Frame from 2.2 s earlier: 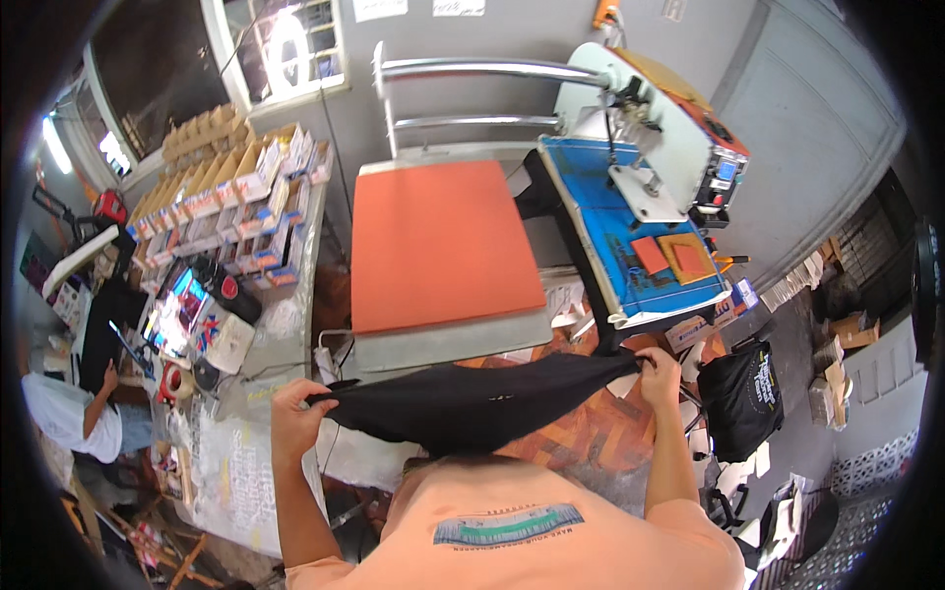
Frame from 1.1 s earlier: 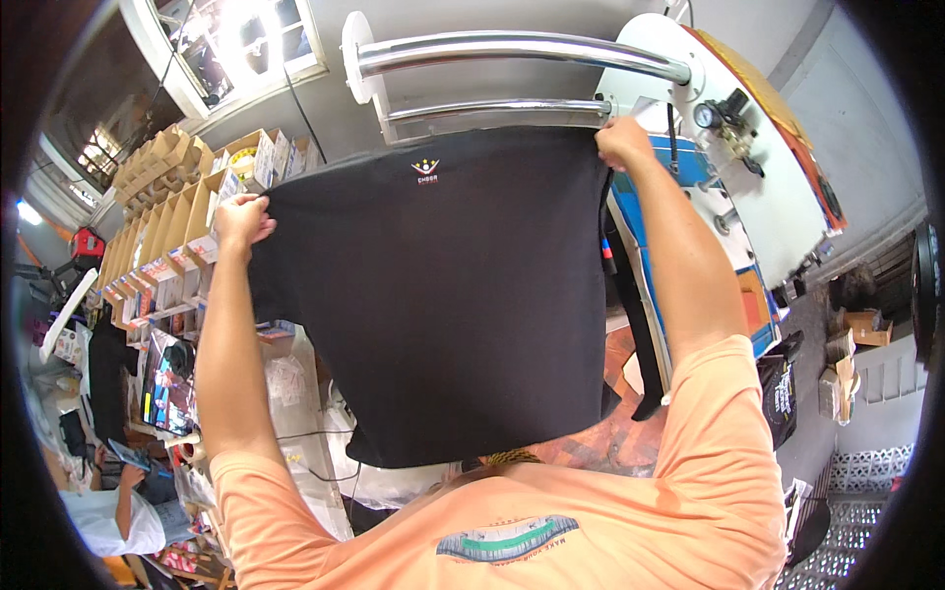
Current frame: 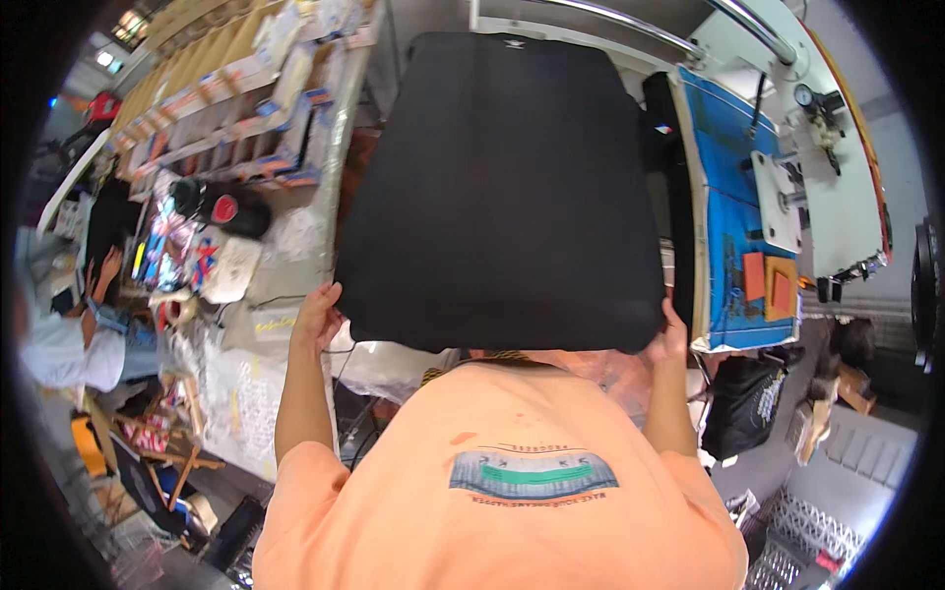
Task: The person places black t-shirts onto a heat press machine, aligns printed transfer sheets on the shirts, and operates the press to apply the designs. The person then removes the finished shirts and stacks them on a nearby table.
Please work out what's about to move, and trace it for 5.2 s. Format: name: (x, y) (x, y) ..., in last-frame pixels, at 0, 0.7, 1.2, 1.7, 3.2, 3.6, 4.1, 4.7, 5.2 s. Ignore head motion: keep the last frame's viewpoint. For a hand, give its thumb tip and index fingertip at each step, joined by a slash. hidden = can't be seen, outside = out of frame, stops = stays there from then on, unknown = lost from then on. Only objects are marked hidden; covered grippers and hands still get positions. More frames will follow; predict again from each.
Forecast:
black t-shirt with small white logo: (502, 199) (516, 200) (505, 187) (499, 178) (496, 185) (496, 191) (501, 191) (504, 183) (508, 190)
left hand: (339, 284)/(349, 286) (338, 291)/(350, 290) (351, 140)/(354, 146) (397, 48)/(389, 52) (332, 106)/(351, 105) (341, 106)/(360, 104) (338, 108)/(345, 110) (346, 129)/(373, 135) (328, 290)/(335, 285)
right hand: (661, 295)/(645, 288) (654, 289)/(645, 283) (634, 151)/(633, 157) (604, 70)/(609, 75) (642, 144)/(630, 142) (659, 145)/(647, 151) (654, 147)/(643, 151) (645, 151)/(622, 153) (657, 284)/(640, 275)

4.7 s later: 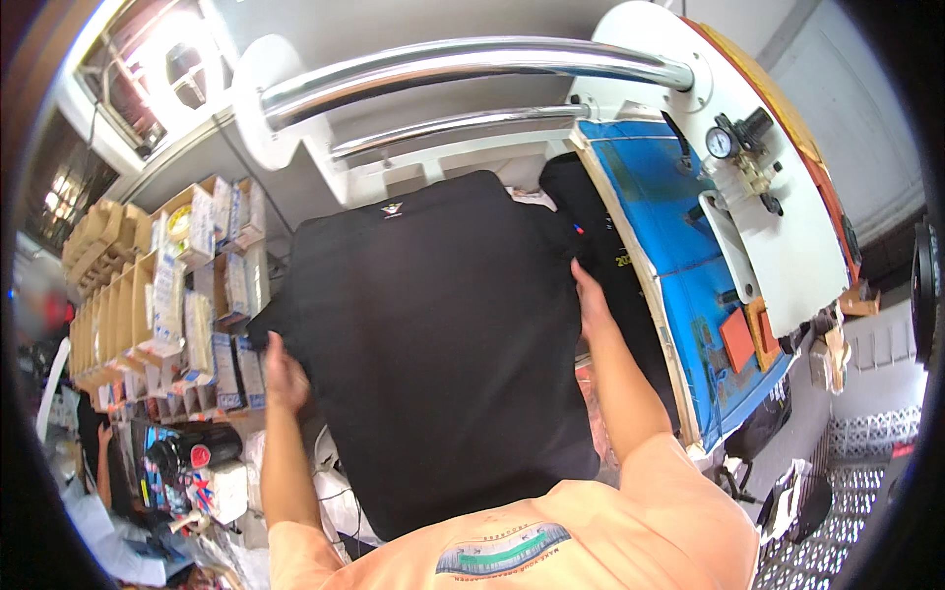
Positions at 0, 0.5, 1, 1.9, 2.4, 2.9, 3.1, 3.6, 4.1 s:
black t-shirt with small white logo: (440, 347) (445, 352) (436, 349) (436, 345) (451, 366) (442, 358) stops
Philippines National Team transfer sheet: (277, 589) (277, 589) (277, 589) (277, 589) (277, 589) outside outside outside (395, 500)
left hand: (276, 338)/(304, 331) (316, 484)/(320, 476) (314, 483)/(317, 469) (363, 476)/(352, 462) (345, 508)/(340, 498) (336, 561)/(319, 555) (321, 576)/(306, 569) outside/(328, 586) (490, 517)/(466, 487)
right hand: (572, 264)/(549, 270) (619, 390)/(601, 383) (637, 393)/(624, 389) (580, 400)/(586, 389) (581, 394)/(596, 372) (509, 425)/(524, 393) (501, 427)/(511, 394) (363, 542)/(354, 526) (536, 407)/(533, 394)

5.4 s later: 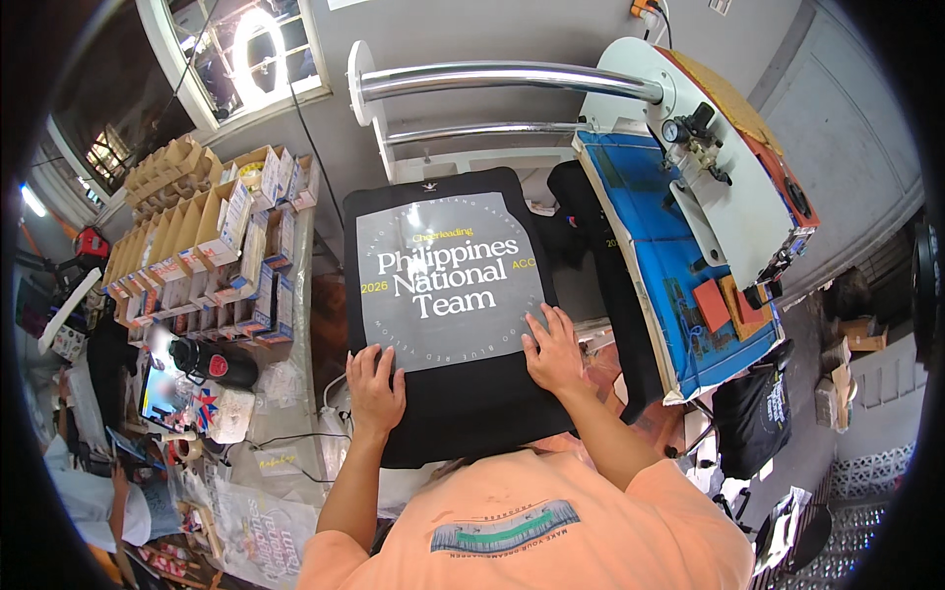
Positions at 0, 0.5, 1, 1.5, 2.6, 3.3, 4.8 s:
left hand: (399, 372)/(390, 351) (387, 372)/(386, 353) (384, 371)/(384, 351) (386, 372)/(383, 354) (385, 372)/(383, 355) (385, 371)/(383, 353) (375, 346)/(364, 327)
right hand: (527, 339)/(531, 316) (527, 338)/(536, 314) (526, 339)/(536, 314) (527, 341)/(536, 317) (529, 341)/(538, 318) (528, 342)/(537, 320) (541, 524)/(550, 517)

